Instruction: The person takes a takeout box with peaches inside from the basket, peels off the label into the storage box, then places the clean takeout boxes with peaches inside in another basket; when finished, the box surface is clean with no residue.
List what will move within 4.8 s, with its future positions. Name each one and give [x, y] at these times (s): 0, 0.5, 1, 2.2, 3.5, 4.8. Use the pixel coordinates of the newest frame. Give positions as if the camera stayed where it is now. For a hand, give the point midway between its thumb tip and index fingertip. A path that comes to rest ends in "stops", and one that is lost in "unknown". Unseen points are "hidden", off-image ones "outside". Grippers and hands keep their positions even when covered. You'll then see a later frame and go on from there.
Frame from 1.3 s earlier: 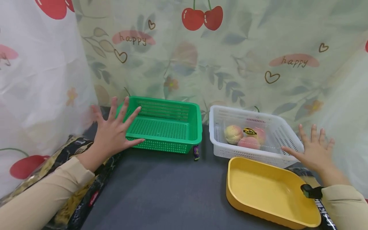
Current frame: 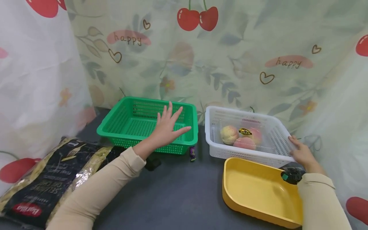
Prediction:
clear plastic box of peaches: [242, 137] [242, 137] [242, 137] [242, 137] [244, 136] [255, 125]
black and gold label sticker: [245, 132] [245, 132] [245, 132] [245, 132] [247, 131] [255, 116]
left hand: [187, 117] [220, 116] [223, 115] [223, 125] [222, 125] [224, 112]

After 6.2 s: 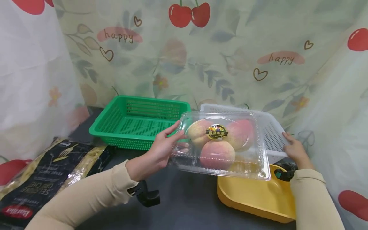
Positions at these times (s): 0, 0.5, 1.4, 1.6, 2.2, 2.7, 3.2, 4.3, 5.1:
clear plastic box of peaches: [220, 144] [204, 158] [184, 179] [183, 181] [181, 185] stops
black and gold label sticker: [216, 132] [201, 145] [183, 167] [182, 168] [182, 173] stops
left hand: [182, 124] [167, 137] [151, 158] [151, 160] [150, 163] [148, 164] [150, 166] stops
right hand: [281, 138] [281, 138] [280, 137] [280, 137] [280, 137] [281, 137] [281, 138] [269, 127] [236, 126]

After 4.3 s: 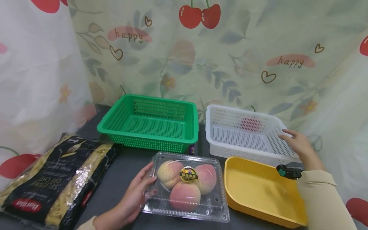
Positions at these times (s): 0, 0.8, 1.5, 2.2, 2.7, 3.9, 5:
right hand: [276, 130] [243, 128] [220, 134] [198, 144] [190, 148] [183, 169] [189, 168]

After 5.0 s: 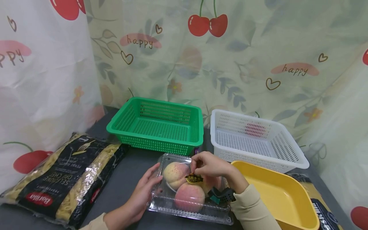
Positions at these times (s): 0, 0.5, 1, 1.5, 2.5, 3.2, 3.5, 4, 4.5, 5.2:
right hand: [194, 170] [192, 172] [194, 172] [195, 172] [195, 169] [195, 168] [193, 167] [199, 169] [199, 170] [200, 164]

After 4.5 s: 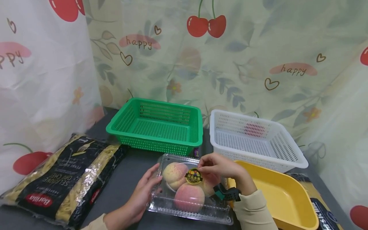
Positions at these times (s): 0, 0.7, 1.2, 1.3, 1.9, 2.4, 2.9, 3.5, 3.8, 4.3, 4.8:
black and gold label sticker: [194, 176] [194, 174] [203, 158] [205, 158] [222, 164] [230, 164] [240, 168] [247, 177] [248, 180] [251, 183] [252, 181]
right hand: [199, 170] [200, 164] [208, 154] [209, 153] [223, 158] [232, 159] [240, 161] [247, 169] [247, 172] [248, 172] [250, 172]

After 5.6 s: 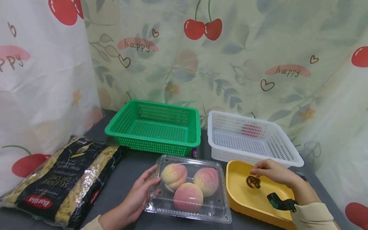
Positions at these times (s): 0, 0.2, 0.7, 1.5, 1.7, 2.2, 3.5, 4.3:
clear plastic box of peaches: [189, 188] [189, 188] [185, 189] [175, 188] [172, 188] [164, 187] [153, 190] [146, 180]
black and gold label sticker: [253, 182] [255, 192] stops
left hand: [160, 168] [160, 168] [154, 170] [146, 168] [144, 169] [136, 169] [125, 173] [111, 160]
right hand: [248, 171] [247, 169] [240, 163] [216, 142] [209, 137] [197, 124] [192, 129] [192, 130]

